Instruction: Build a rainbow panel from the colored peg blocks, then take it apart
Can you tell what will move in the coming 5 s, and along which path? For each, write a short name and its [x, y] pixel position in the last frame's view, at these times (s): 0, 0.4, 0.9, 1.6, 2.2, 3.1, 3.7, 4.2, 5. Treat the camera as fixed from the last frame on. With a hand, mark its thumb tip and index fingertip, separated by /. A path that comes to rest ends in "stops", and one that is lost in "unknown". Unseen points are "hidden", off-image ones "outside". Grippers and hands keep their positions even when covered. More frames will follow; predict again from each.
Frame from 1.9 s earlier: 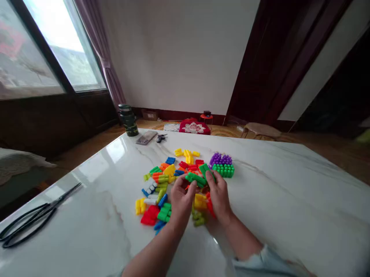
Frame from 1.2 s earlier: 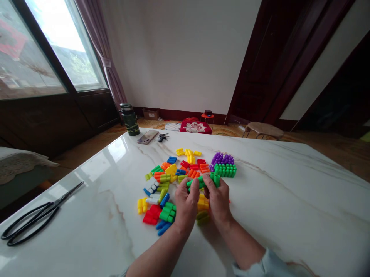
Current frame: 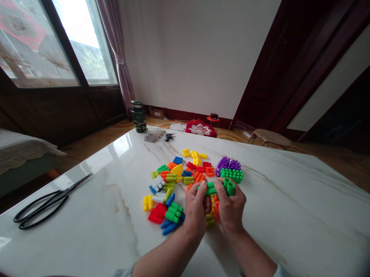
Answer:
green peg block: [210, 188] [198, 178] [200, 177] [202, 178] hidden hidden hidden hidden hidden
green peg block: [229, 186] [217, 185] [213, 188] [219, 191] [202, 178] hidden hidden hidden hidden
green peg block: hidden hidden hidden hidden hidden hidden [209, 183] [218, 195] [210, 185]
left hand: [205, 181]/[204, 193] [194, 176]/[194, 185] [206, 179]/[204, 186] [225, 197]/[217, 213] [183, 175]/[189, 171] [195, 179]/[192, 173] [199, 179]/[195, 173] [220, 191]/[218, 207] [216, 188]/[210, 200]
right hand: [217, 181]/[217, 183] [213, 178]/[213, 179] [211, 189]/[212, 193] [228, 173]/[227, 183] [206, 184]/[203, 180] [200, 181]/[197, 172] [211, 173]/[208, 169] [210, 175]/[213, 187] [207, 177]/[215, 187]

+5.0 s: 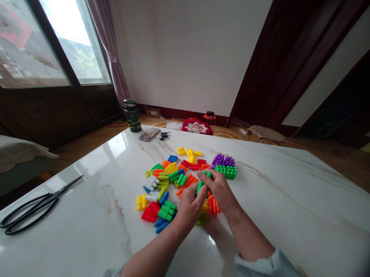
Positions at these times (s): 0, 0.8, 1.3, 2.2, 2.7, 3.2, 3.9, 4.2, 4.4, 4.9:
green peg block: [202, 182] [195, 169] [198, 162] stops
orange peg block: hidden hidden hidden hidden [204, 187] [196, 183] [189, 187] hidden hidden hidden
orange peg block: hidden [214, 205] [212, 207] [208, 209] [213, 218] [213, 218] [213, 218] [213, 218] [212, 217] [197, 185]
left hand: [208, 184]/[202, 197] [194, 180]/[181, 165] [213, 205]/[213, 189] [194, 199]/[201, 181] [200, 188]/[201, 176] [196, 181]/[196, 177] [188, 181]/[192, 169] [189, 181]/[194, 171] [189, 181]/[194, 172] [191, 183]/[198, 174]
right hand: [199, 174]/[207, 184] [207, 169]/[205, 166] [213, 203]/[215, 179] [210, 195]/[202, 180] [208, 189]/[208, 186] [202, 185]/[202, 190] [212, 184]/[211, 181] [212, 203]/[218, 194] [212, 218]/[210, 189] [203, 185]/[204, 176]

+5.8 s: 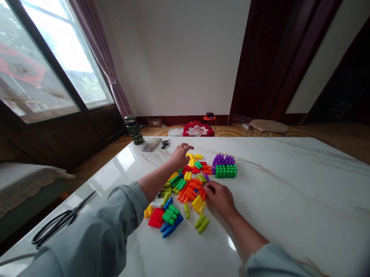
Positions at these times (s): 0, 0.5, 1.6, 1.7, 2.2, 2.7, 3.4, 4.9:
yellow peg block: hidden hidden [193, 166] [196, 177] [203, 188] [238, 175] stops
yellow peg block: hidden hidden [195, 179] [200, 187] [202, 188] [204, 189] [204, 190] [214, 179]
left hand: [187, 158]/[194, 150] [190, 170]/[193, 159] [201, 170]/[198, 175] [204, 178]/[202, 183] [206, 193]/[205, 192] [209, 192]/[206, 185] [208, 192]/[206, 186] [205, 189]/[203, 182]
right hand: [207, 187]/[206, 190] [208, 187]/[207, 189] [209, 185]/[206, 185] [210, 187]/[207, 183] [206, 191]/[206, 188] [243, 177]/[240, 175] [236, 179]/[239, 173] [214, 182]/[216, 180]

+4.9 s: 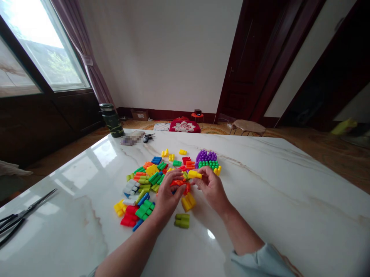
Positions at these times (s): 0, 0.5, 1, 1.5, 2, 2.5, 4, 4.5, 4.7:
yellow peg block: [195, 175] [207, 179] [206, 175] [207, 173] [206, 183] [206, 181] [208, 172] stops
left hand: [185, 185]/[184, 178] [185, 184]/[184, 176] [185, 184]/[184, 176] [185, 184]/[184, 177] [184, 184]/[184, 177] [184, 184]/[185, 177] [183, 183]/[184, 177] [184, 183]/[185, 178] [177, 179]/[178, 174]
right hand: [194, 177]/[197, 176] [209, 181]/[209, 175] [205, 189]/[203, 185] [205, 181]/[204, 182] [209, 185]/[208, 181] [207, 185]/[205, 172] [204, 185]/[204, 177] [201, 184]/[200, 177] [195, 186]/[192, 184]

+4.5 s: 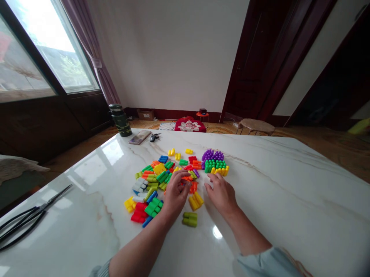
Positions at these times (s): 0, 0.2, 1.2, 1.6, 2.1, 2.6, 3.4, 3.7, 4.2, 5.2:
yellow peg block: hidden hidden [186, 170] [194, 180] [198, 180] [217, 170] [207, 186] [207, 188] [208, 177] [208, 172]
yellow peg block: hidden hidden [174, 164] [185, 175] [181, 175] [203, 200] [185, 179] stops
left hand: [192, 182]/[192, 177] [184, 178]/[186, 173] [180, 169]/[179, 168] [191, 181]/[193, 176] [187, 178]/[188, 176] [208, 208]/[210, 191] [192, 182]/[189, 175] stops
right hand: [207, 183]/[207, 176] [202, 185]/[199, 183] [199, 183]/[198, 174] [195, 188]/[195, 172] [198, 182]/[201, 172] [218, 169]/[218, 168] [204, 185]/[207, 180] [208, 191]/[205, 181] [209, 178]/[208, 172] [204, 186]/[203, 177]

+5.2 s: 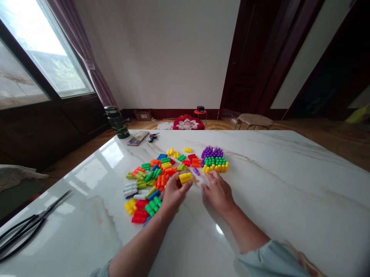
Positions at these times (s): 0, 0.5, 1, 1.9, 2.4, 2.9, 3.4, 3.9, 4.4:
yellow peg block: [186, 178] [191, 181] [193, 190] [193, 188] [192, 187] [192, 187] [194, 185] [199, 180] [226, 176]
yellow peg block: [170, 152] [170, 152] [173, 155] [178, 160] [175, 182] [175, 182] [175, 182] hidden hidden
yellow peg block: [188, 149] [188, 149] [188, 149] [188, 149] [189, 150] [185, 167] [185, 180] stops
left hand: [193, 180]/[190, 174] [193, 187]/[194, 174] [176, 152]/[171, 146] [179, 166]/[180, 161] [188, 153]/[193, 147] [184, 167]/[189, 159] [166, 235]/[170, 196] [183, 215]/[177, 191] [182, 214]/[177, 191]
right hand: [205, 183]/[203, 175] [193, 185]/[190, 178] [194, 192]/[194, 192] [194, 190]/[192, 188] [193, 190]/[193, 189] [194, 190]/[192, 187] [195, 187]/[195, 187] [198, 182]/[201, 181] [229, 178]/[226, 172]

